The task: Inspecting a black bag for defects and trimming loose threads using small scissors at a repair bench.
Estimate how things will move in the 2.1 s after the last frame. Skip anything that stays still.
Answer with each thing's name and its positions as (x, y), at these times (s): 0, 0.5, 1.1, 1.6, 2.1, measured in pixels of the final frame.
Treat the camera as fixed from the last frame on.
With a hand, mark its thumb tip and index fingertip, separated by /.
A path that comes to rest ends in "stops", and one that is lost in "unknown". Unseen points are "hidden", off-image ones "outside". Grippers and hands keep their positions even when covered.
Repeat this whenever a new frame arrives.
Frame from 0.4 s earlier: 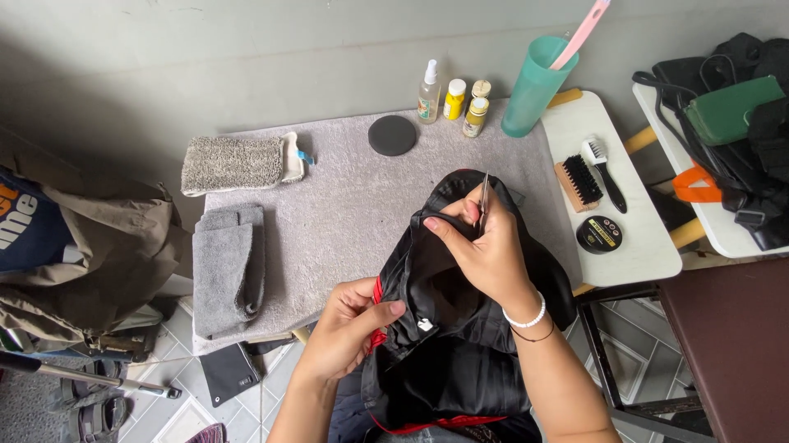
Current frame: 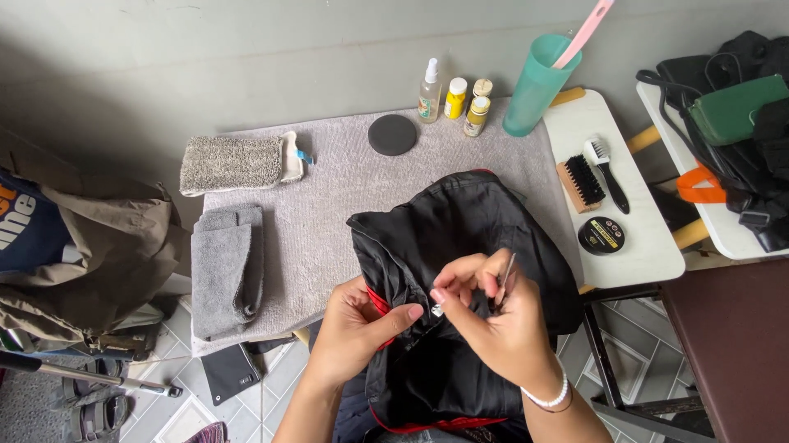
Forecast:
small thread scissors: (504, 283) (500, 270) (499, 246) (513, 270) (470, 277)
left hand: (419, 310)/(394, 315) (418, 303)/(412, 288) (427, 320)/(415, 282) (393, 293)/(396, 284) (373, 274)/(381, 254)
right hand: (442, 286)/(493, 294) (443, 288)/(485, 286) (445, 264)/(482, 263) (451, 276)/(496, 282) (426, 276)/(462, 290)

